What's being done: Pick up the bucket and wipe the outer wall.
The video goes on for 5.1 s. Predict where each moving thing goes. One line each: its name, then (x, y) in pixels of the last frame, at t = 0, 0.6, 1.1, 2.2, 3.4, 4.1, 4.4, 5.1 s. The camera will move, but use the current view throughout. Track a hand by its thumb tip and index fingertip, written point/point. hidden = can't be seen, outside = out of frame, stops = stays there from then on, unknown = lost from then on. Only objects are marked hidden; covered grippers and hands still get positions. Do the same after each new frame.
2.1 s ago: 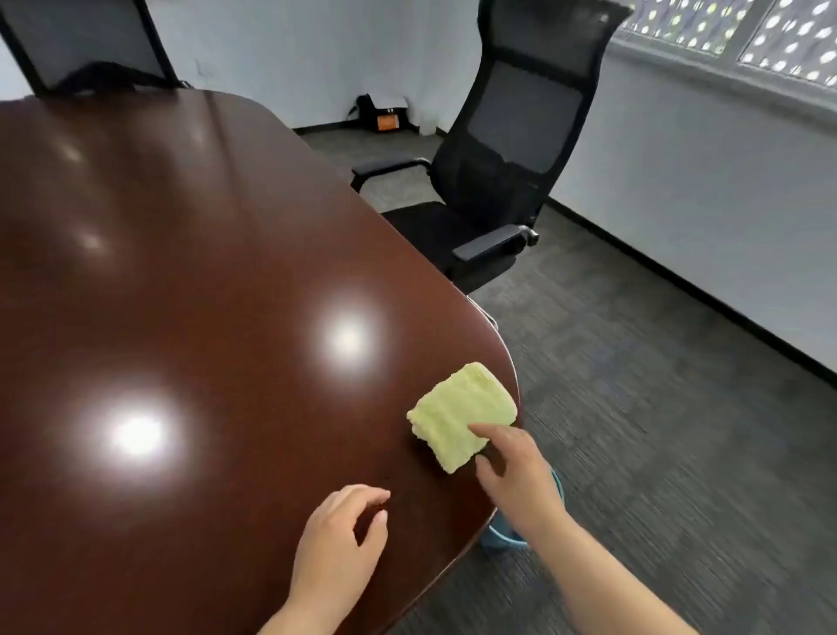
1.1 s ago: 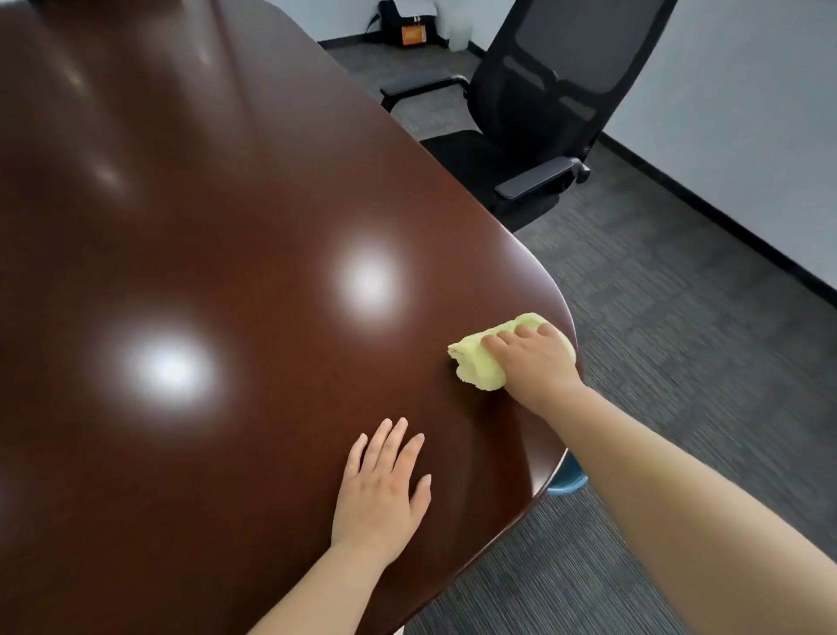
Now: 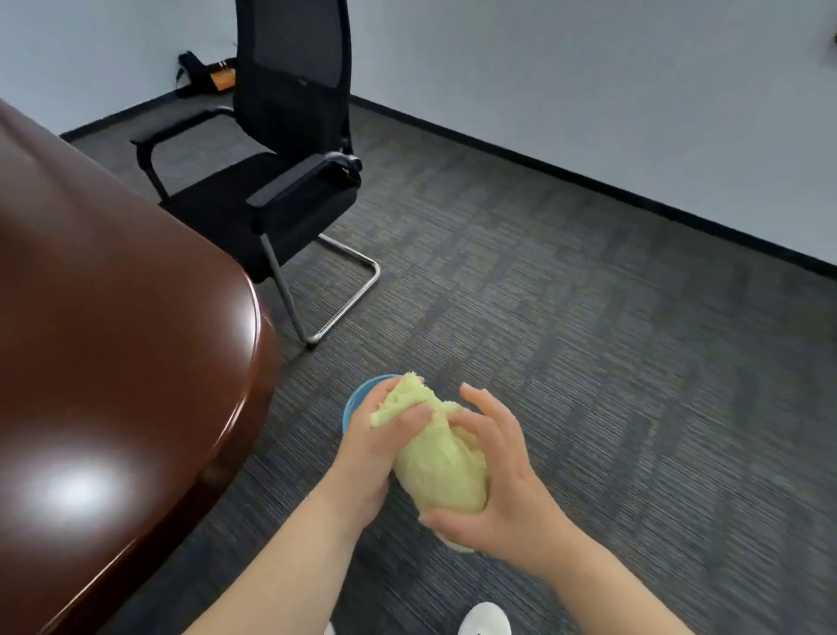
yellow-green rag: (435, 458) (447, 445) (447, 431) (446, 425) (420, 424) (429, 430) (414, 431) (433, 437)
blue plastic bucket: (366, 403) (366, 403) (366, 403) (411, 437) (408, 439) (404, 440) stops
left hand: (432, 422)/(431, 383) (449, 420)/(453, 410) (417, 426)/(418, 422) (404, 425)/(410, 421) (398, 428)/(404, 424) (386, 427)/(393, 424) (382, 426)/(389, 423) (377, 425)/(384, 414)
right hand: (414, 521)/(426, 417) (439, 460)/(449, 423) (448, 439)/(456, 415) (441, 435)/(450, 408) (413, 431)/(416, 413) (424, 432)/(430, 414) (408, 435)/(411, 416) (428, 436)/(434, 419)

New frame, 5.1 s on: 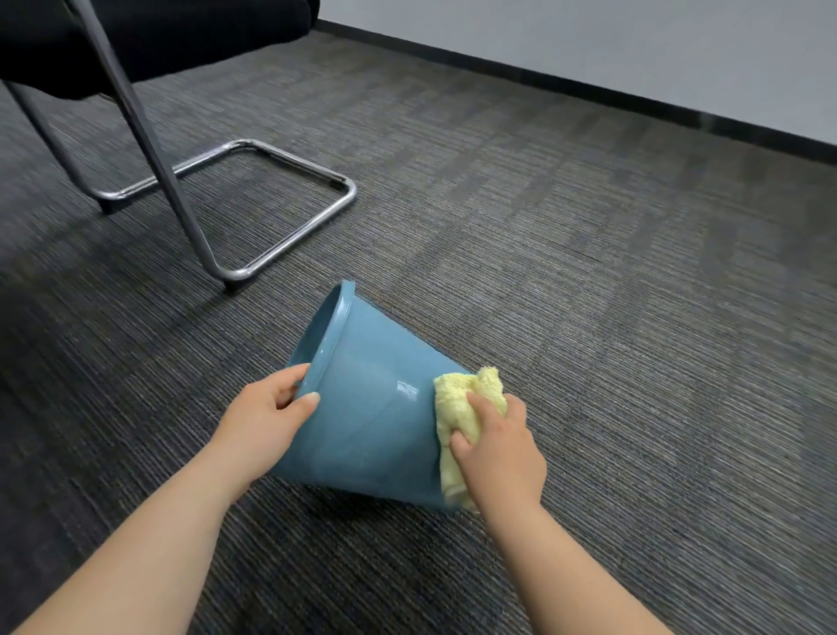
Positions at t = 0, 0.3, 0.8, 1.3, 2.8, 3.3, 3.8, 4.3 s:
yellow-green rag: (467, 426) (459, 421) (486, 432) (493, 440) (450, 400) (384, 395) (383, 402) (413, 406)
left hand: (318, 390)/(337, 360) (321, 393)/(343, 368) (327, 397)/(345, 372) (324, 393)/(337, 371) (357, 389)/(370, 367) (341, 383)/(353, 368) (340, 370)/(351, 361) (331, 367)/(341, 350)
right hand: (452, 425)/(464, 385) (446, 427)/(458, 384) (475, 431)/(490, 395) (498, 408)/(516, 395) (451, 368)/(509, 341) (366, 443)/(365, 370) (365, 442)/(362, 372) (399, 431)/(398, 369)

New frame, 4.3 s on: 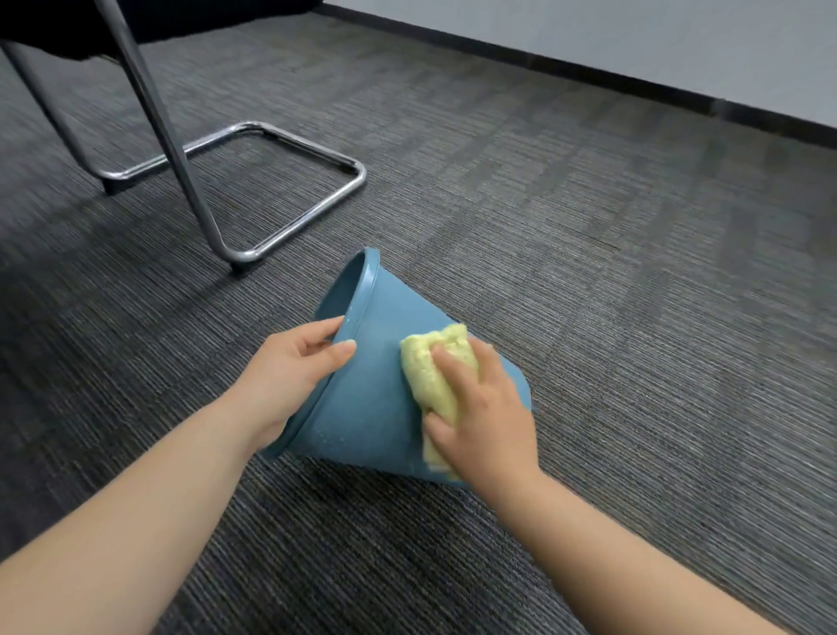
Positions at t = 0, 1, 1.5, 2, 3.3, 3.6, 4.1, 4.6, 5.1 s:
yellow-green rag: (441, 384) (480, 408) (506, 410) (530, 408) (407, 354) (425, 359) (420, 388) (483, 399) (505, 422)
blue plastic bucket: (391, 376) (375, 391) (375, 395) (399, 380) (394, 382) (385, 386) (376, 384) (380, 385) (389, 386)
left hand: (354, 338)/(367, 319) (332, 350)/(342, 336) (347, 403)/(351, 350) (351, 400)/(360, 399) (336, 379)/(358, 336) (332, 380)/(356, 338) (322, 375)/(337, 335) (329, 374)/(339, 337) (331, 377)/(349, 343)
right hand: (425, 410)/(424, 344) (465, 414)/(479, 357) (494, 408)/(506, 362) (520, 399)/(539, 357) (396, 381)/(388, 328) (421, 374)/(415, 324) (416, 423)/(411, 369) (475, 400)/(479, 357) (497, 425)/(495, 382)

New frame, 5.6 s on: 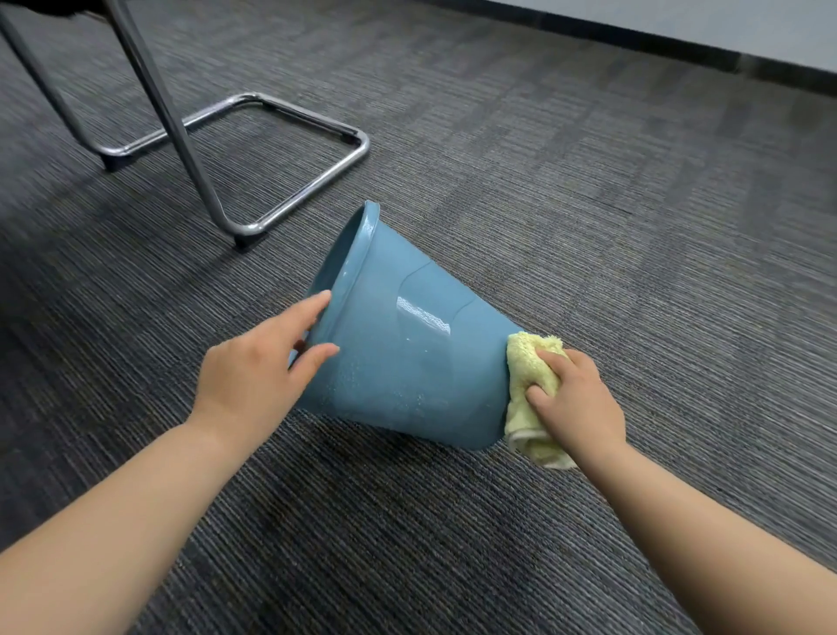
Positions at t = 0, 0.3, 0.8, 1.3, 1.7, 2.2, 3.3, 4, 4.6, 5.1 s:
yellow-green rag: (536, 394) (540, 389) (541, 345) (387, 355) (420, 325) (432, 355) (439, 363) (457, 362) (526, 359) (515, 375)
blue plastic bucket: (407, 339) (400, 340) (394, 345) (391, 334) (382, 339) (380, 339) (385, 334) (374, 339) (391, 338) (384, 386)
left hand: (335, 354)/(328, 300) (316, 396)/(307, 356) (336, 356)/(324, 331) (337, 360)/(345, 307) (337, 362)/(345, 309) (322, 362)/(328, 313) (310, 350)/(310, 288) (303, 340)/(287, 276) (335, 358)/(341, 297) (324, 342)/(329, 303)
right hand: (528, 382)/(534, 348) (532, 378)/(540, 342) (532, 339)/(541, 296) (392, 402)/(364, 346) (416, 373)/(406, 312) (423, 406)/(416, 348) (436, 395)/(428, 346) (453, 378)/(448, 335) (519, 362)/(520, 322) (504, 374)/(500, 335)

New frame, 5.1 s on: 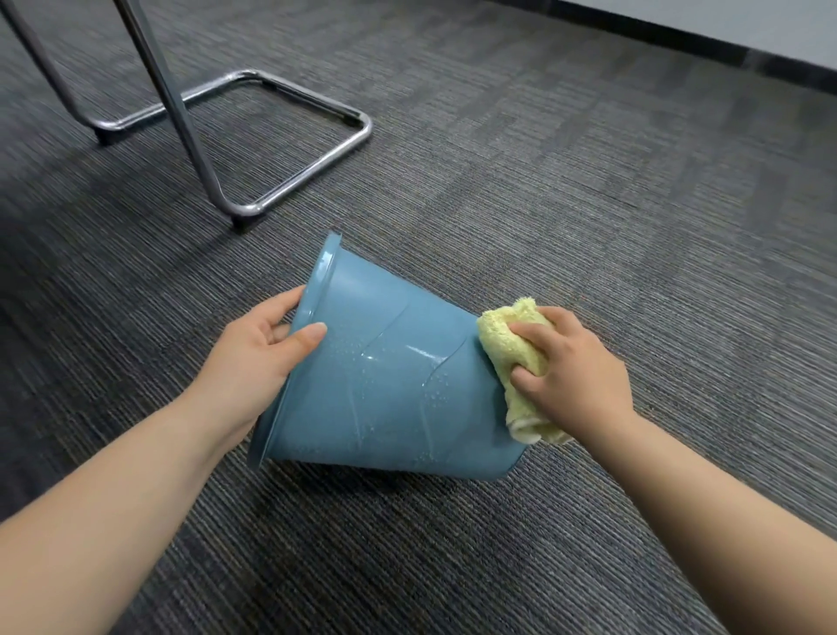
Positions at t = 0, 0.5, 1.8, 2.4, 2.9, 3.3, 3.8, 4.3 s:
yellow-green rag: (519, 363) (537, 361) (420, 323) (444, 337) (484, 348) (467, 361) (466, 369) (536, 380)
blue plastic bucket: (387, 369) (396, 364) (384, 357) (379, 354) (384, 352) (389, 351) (398, 351) (398, 354)
left hand: (326, 323)/(332, 282) (328, 379)/(347, 330) (338, 345)/(336, 269) (328, 339)/(330, 275) (328, 335)/(332, 284) (327, 341)/(339, 291) (336, 338)/(347, 286) (332, 354)/(345, 265)
right hand: (508, 361)/(504, 322) (523, 344)/(529, 312) (408, 332)/(409, 285) (430, 338)/(429, 296) (471, 340)/(475, 305) (458, 375)/(455, 332) (454, 382)/(451, 339) (525, 359)/(534, 329)

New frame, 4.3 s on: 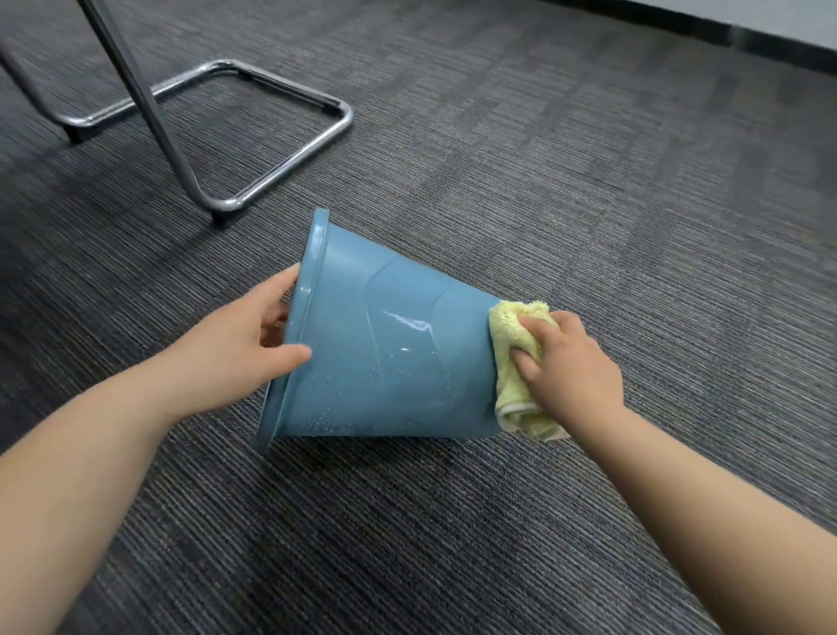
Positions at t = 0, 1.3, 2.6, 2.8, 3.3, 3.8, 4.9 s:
yellow-green rag: (522, 364) (533, 346) (386, 355) (449, 340) (451, 355) (497, 357) (435, 294)
blue plastic bucket: (379, 343) (382, 365) (385, 361) (372, 362) (370, 363) (376, 360) (400, 362)
left hand: (313, 345)/(320, 254) (306, 329)/(298, 309) (312, 344)/(316, 279) (306, 341)/(308, 283) (302, 337)/(300, 284) (303, 332)/(296, 272) (360, 355)/(364, 291)
right hand: (510, 343)/(519, 313) (523, 319)/(532, 293) (394, 415)/(372, 368) (438, 346)/(430, 308) (444, 370)/(434, 333) (490, 355)/(485, 323) (420, 309)/(409, 270)

